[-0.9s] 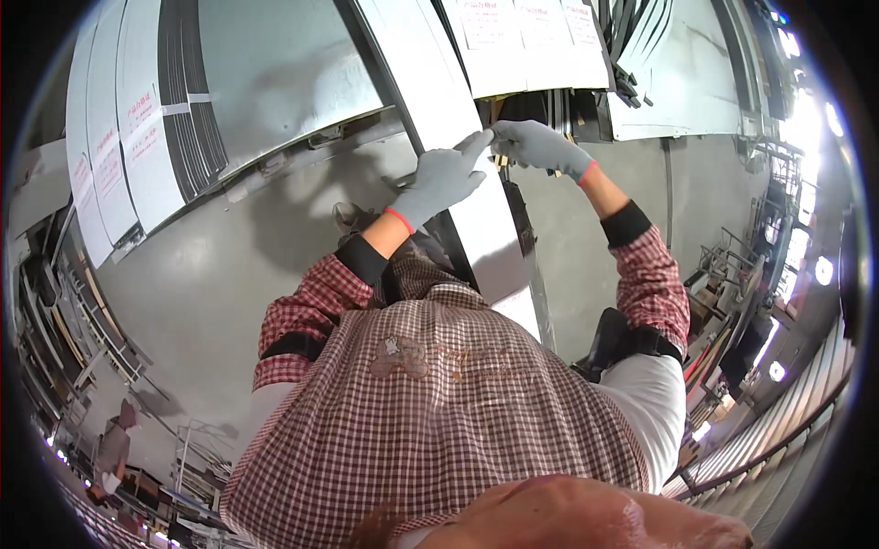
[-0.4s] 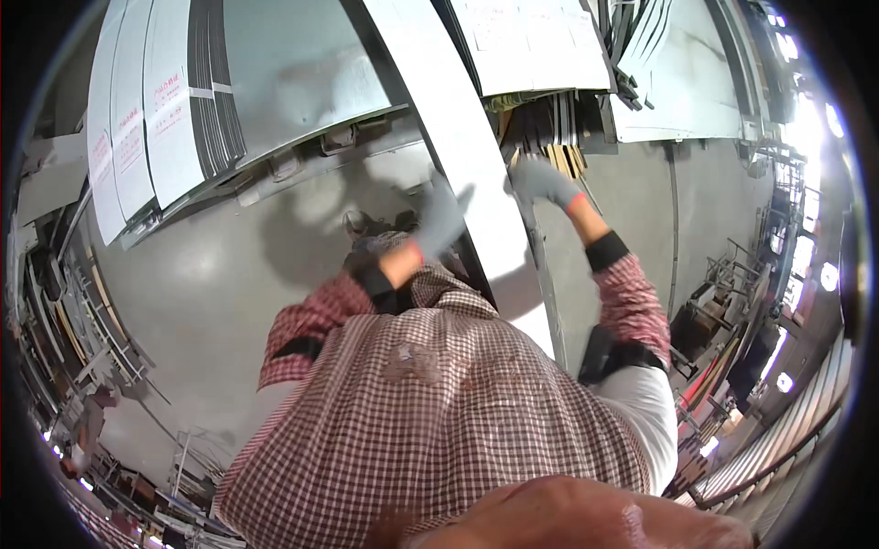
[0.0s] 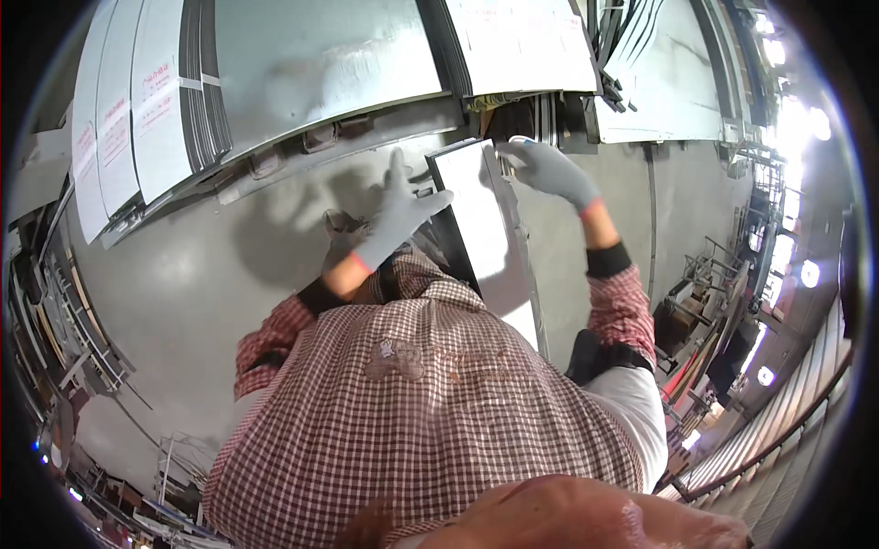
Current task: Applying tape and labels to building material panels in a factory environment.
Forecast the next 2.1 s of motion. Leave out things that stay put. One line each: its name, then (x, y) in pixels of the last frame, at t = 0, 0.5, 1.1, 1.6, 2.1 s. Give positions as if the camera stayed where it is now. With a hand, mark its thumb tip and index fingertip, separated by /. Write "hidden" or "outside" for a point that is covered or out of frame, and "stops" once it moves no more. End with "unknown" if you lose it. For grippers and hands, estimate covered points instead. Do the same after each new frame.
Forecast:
long white panel stack: (486, 236) (485, 233) (489, 238) (486, 223) (415, 175)
roll of tape: hidden hidden (503, 170) (528, 165) (551, 160)
left hand: (452, 201)/(421, 165) (434, 200)/(433, 199) (483, 188)/(485, 175) (457, 191)/(454, 160) (356, 68)/(346, 59)
right hand: (513, 179)/(502, 177) (481, 170)/(477, 162) (498, 189)/(518, 154) (508, 164)/(510, 163) (542, 162)/(543, 155)

